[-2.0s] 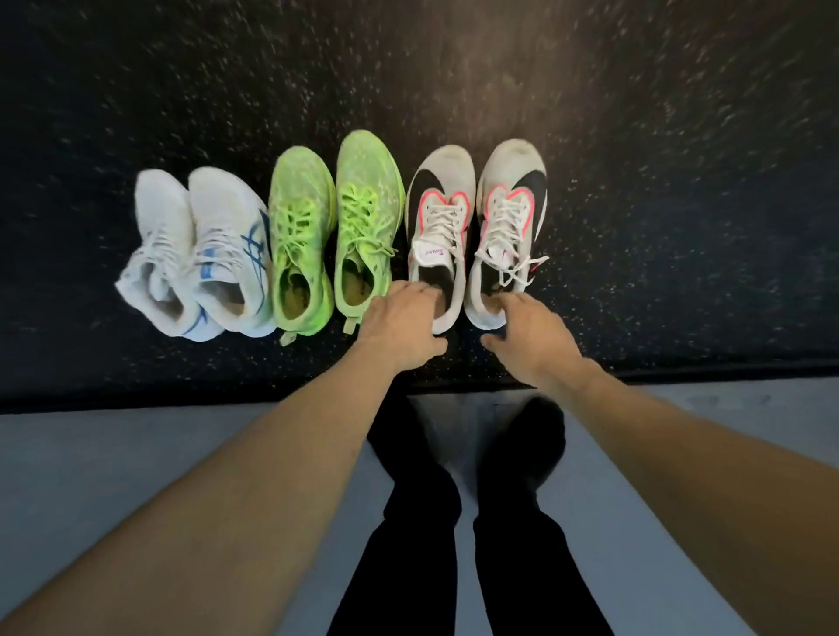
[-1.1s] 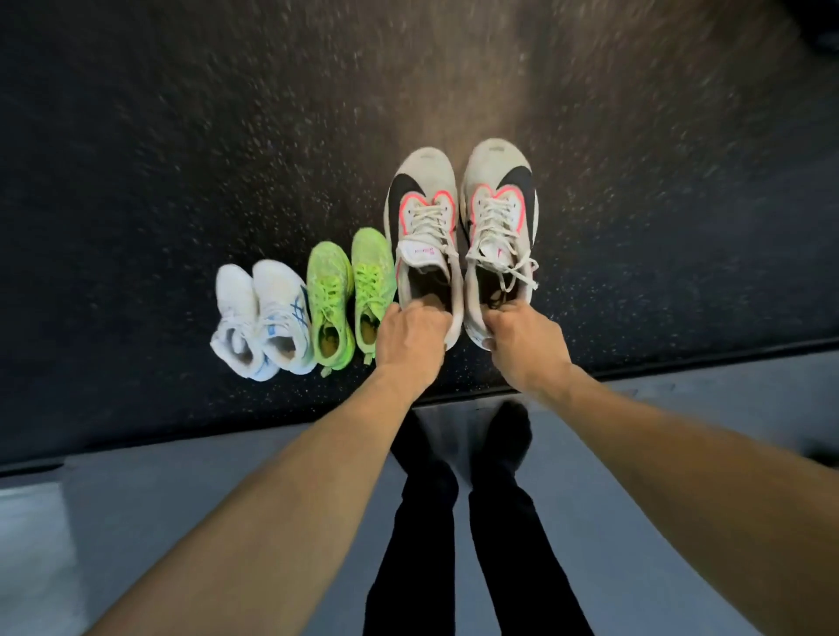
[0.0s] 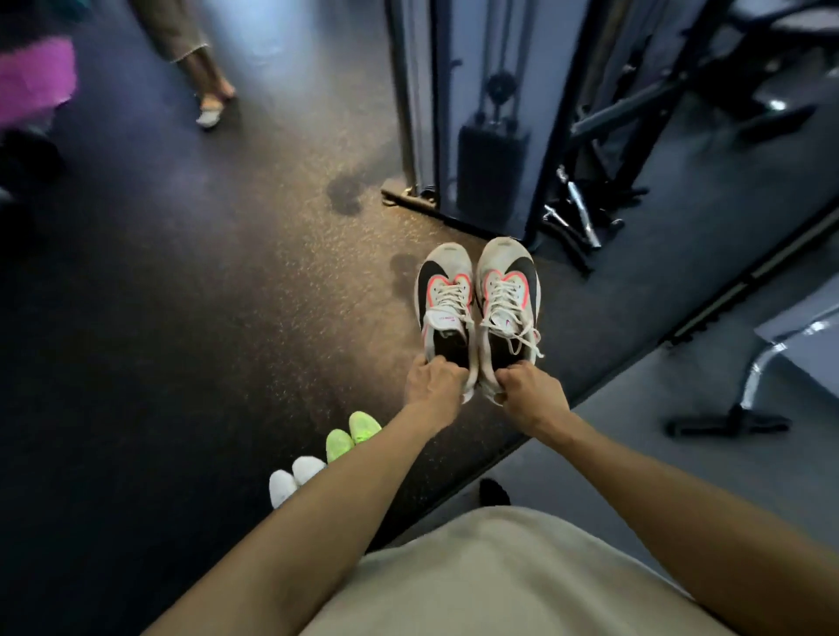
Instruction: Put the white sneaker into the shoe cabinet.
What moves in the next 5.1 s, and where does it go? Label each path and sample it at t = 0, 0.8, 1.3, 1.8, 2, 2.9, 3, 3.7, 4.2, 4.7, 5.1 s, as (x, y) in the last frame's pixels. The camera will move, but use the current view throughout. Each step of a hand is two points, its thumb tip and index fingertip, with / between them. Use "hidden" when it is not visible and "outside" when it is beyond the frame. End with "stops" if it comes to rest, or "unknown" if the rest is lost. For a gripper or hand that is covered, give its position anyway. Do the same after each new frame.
white sneaker with black and pink trim: (447, 315) outside outside outside outside hidden hidden outside outside outside outside
white sneaker with black and pink trim: (507, 312) outside hidden hidden hidden hidden hidden hidden outside outside outside
left hand: (459, 383)/(462, 376) outside outside outside outside outside outside outside outside outside outside
right hand: (494, 386)/(497, 388) outside outside outside outside outside outside outside outside outside outside

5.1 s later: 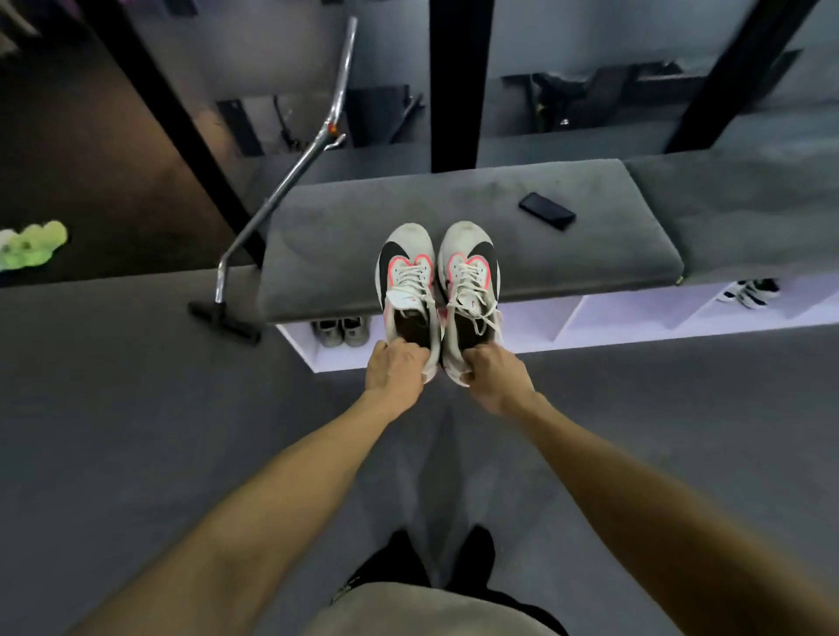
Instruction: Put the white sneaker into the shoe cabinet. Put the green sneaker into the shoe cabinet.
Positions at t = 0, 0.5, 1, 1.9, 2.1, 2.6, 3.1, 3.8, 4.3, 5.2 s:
white sneaker with black and pink trim: (409, 295) (372, 354) (381, 376) (385, 332) (385, 325) (385, 316) (382, 326) (382, 326) (382, 326) hidden
white sneaker with black and pink trim: (469, 295) (426, 346) (417, 371) (407, 330) (405, 322) (405, 314) (402, 324) (402, 324) (402, 324) hidden
left hand: (417, 368)/(421, 366) (386, 409)/(391, 410) (392, 417)/(394, 416) (390, 359)/(390, 355) (389, 349)/(390, 346) (388, 342)/(389, 322) (399, 409)/(393, 381) (364, 375)/(340, 355) (261, 371)/(223, 370) (13, 340)/outside
right hand: (469, 372)/(470, 375) (439, 408)/(438, 410) (425, 414)/(425, 414) (409, 358)/(409, 354) (409, 347)/(407, 344) (406, 340)/(406, 327) (414, 400)/(413, 380) (384, 361)/(381, 335) (287, 349)/(270, 334) (60, 323)/(56, 310)

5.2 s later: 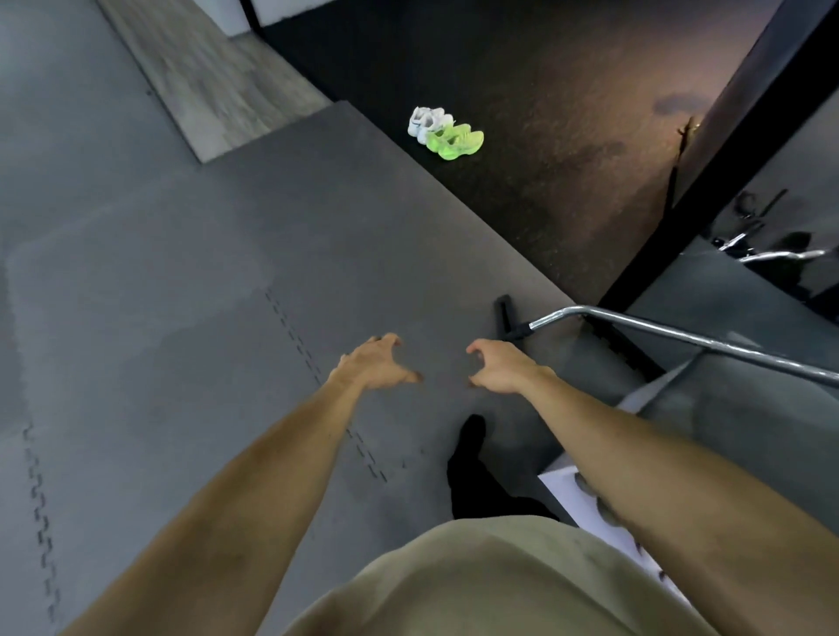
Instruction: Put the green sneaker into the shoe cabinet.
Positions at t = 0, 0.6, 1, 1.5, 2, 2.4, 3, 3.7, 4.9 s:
neon green sneaker: (448, 138) (448, 138) (448, 138) (448, 138) (448, 138) (448, 138) (448, 138) (451, 133) outside
neon green sneaker: (461, 144) (461, 144) (461, 144) (461, 144) (461, 144) (461, 144) (461, 144) (463, 141) outside
left hand: (426, 373)/(401, 338) (397, 230)/(378, 223) (371, 146)/(359, 148) (380, 70)/(371, 76) (382, 30)/(375, 38) (396, 9)/(396, 15) (427, 52)/(431, 57) (430, 140)/(433, 143) outside
right hand: (464, 379)/(467, 346) (431, 224)/(437, 214) (408, 153)/(418, 147) (409, 79)/(418, 79) (406, 34)/(413, 37) (418, 16)/(429, 22) (440, 57)/(450, 65) (439, 145)/(443, 148) outside

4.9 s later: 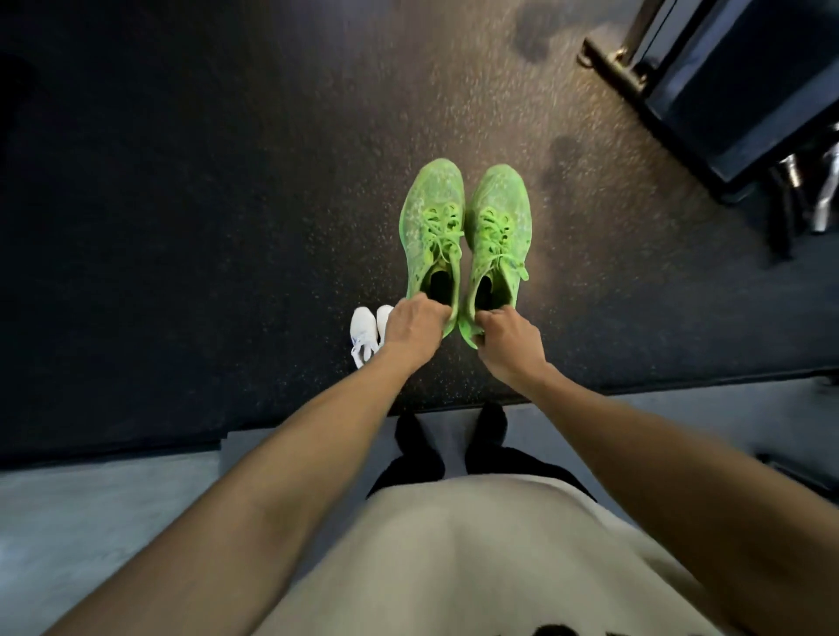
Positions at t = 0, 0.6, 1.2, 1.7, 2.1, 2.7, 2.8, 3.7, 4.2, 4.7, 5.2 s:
neon green sneaker: (434, 243) (584, 279) outside outside outside outside outside hidden hidden hidden hidden
neon green sneaker: (497, 249) (653, 328) outside outside outside outside outside hidden hidden hidden hidden
left hand: (432, 321)/(435, 321) (536, 367)/(544, 366) outside outside outside outside outside outside unknown
right hand: (485, 334)/(480, 330) (580, 415)/(573, 412) outside outside outside outside outside unknown

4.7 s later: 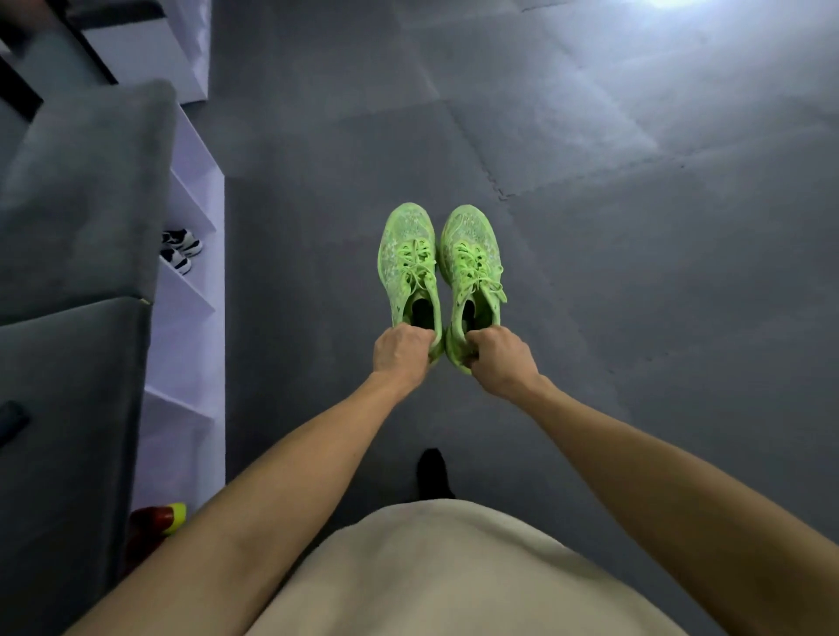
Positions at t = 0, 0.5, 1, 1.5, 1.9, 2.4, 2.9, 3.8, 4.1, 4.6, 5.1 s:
neon green sneaker: (410, 277) (423, 104) (315, 71) (176, 105) (136, 118) (145, 167) (212, 281) (177, 374) (163, 386) (153, 386) (164, 374)
neon green sneaker: (472, 279) (468, 88) (351, 45) (205, 63) (156, 78) (155, 137) (213, 262) (180, 355) (168, 366) (158, 367) (167, 351)
left hand: (417, 342)/(421, 345) (426, 199)/(431, 201) (343, 166)/(346, 164) (238, 182)/(239, 184) (210, 193)/(209, 195) (220, 232)/(219, 233) (263, 311)/(262, 311) (209, 387)/(207, 387) (188, 398)/(183, 398) (195, 397)/(163, 401) (269, 346)/(248, 364)
right hand: (478, 352)/(478, 355) (477, 197)/(477, 194) (380, 136)/(381, 140) (263, 148)/(269, 149) (228, 156)/(231, 152) (227, 199)/(227, 197) (262, 287)/(263, 289) (211, 365)/(206, 369) (196, 375)/(189, 380) (195, 378)/(169, 381) (261, 332)/(246, 340)

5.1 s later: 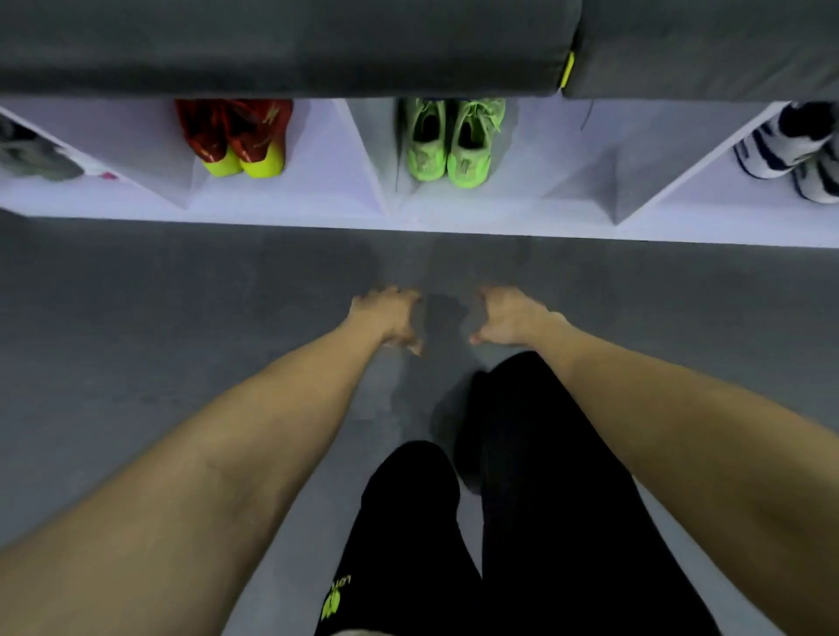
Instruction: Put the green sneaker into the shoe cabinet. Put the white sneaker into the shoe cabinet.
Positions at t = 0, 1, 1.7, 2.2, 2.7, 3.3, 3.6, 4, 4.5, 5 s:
left hand: (425, 355)/(417, 299) outside outside outside outside outside outside outside outside outside
right hand: (470, 341)/(477, 300) outside/(138, 459) outside outside outside outside outside outside outside outside

